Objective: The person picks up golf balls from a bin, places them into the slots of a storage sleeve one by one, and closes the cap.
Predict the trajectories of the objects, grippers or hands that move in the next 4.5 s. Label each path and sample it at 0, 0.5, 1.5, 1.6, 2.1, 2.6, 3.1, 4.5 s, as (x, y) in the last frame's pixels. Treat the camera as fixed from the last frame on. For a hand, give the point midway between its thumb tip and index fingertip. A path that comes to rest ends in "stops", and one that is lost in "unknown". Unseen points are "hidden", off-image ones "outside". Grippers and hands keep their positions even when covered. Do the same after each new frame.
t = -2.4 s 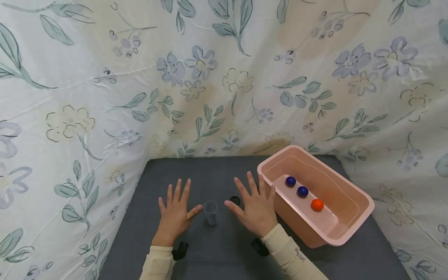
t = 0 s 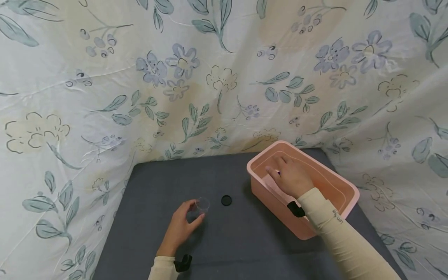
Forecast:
blue golf ball: (279, 173) (279, 173) (279, 173) (279, 173) (279, 173) (278, 177) (278, 175) (269, 166)
right hand: (272, 163) (275, 161) (278, 176) (279, 176) (281, 176) (281, 179) (281, 176) (269, 169)

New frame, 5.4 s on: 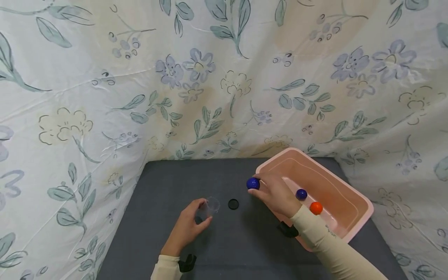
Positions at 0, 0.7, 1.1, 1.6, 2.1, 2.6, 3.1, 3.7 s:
blue golf ball: (253, 184) (231, 194) (222, 197) (216, 202) (203, 221) stops
right hand: (251, 186) (230, 196) (221, 199) (215, 204) (219, 200) (237, 185) (263, 168) (283, 167)

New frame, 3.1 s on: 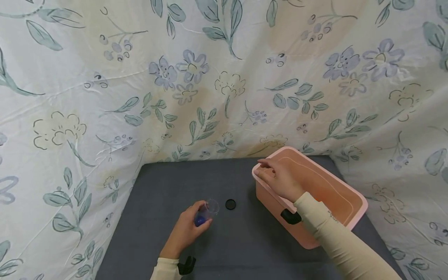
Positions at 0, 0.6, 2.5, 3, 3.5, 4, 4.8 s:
blue golf ball: (296, 192) (296, 192) hidden (290, 186) (285, 180) (276, 174) (256, 178)
right hand: (258, 167) (278, 166) unknown

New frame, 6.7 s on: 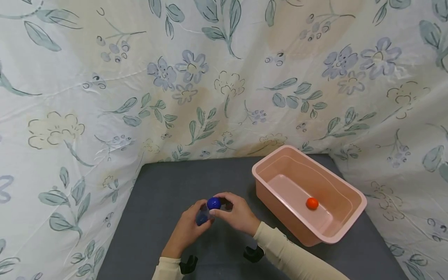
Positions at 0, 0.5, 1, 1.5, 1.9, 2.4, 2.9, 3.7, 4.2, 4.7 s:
blue golf ball: (214, 204) (205, 215) stops
right hand: (213, 205) (222, 196) (249, 176) (268, 167) (279, 166) (289, 171) (301, 182) unknown

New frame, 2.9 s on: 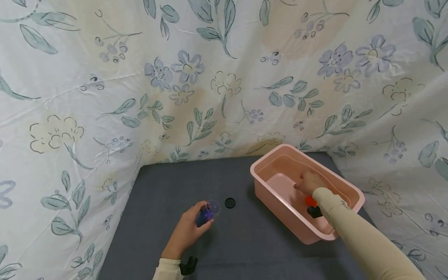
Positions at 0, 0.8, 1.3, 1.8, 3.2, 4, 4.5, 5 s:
orange golf ball: (310, 201) hidden hidden hidden (280, 174) (249, 183) (233, 190) (220, 197)

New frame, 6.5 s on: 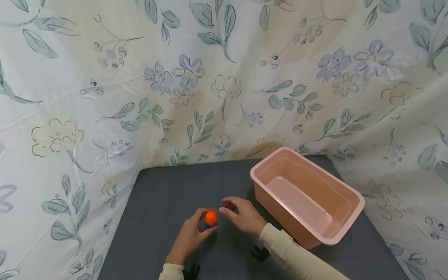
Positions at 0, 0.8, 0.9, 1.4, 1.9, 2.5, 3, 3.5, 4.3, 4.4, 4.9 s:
clear plastic storage sleeve: (209, 220) (211, 223) (211, 224) (211, 229) stops
round black cap: (230, 206) (230, 206) (230, 206) (230, 206) (230, 206) (228, 209) (229, 210) (227, 207) (213, 214) (211, 214) (208, 221)
left hand: (216, 221) (217, 224) (216, 224) (208, 227) (208, 231) unknown
right hand: (222, 206) (224, 208) (224, 208) (231, 208) (229, 210) (229, 210) (229, 209) (225, 208) (215, 216) (214, 217) (208, 222)

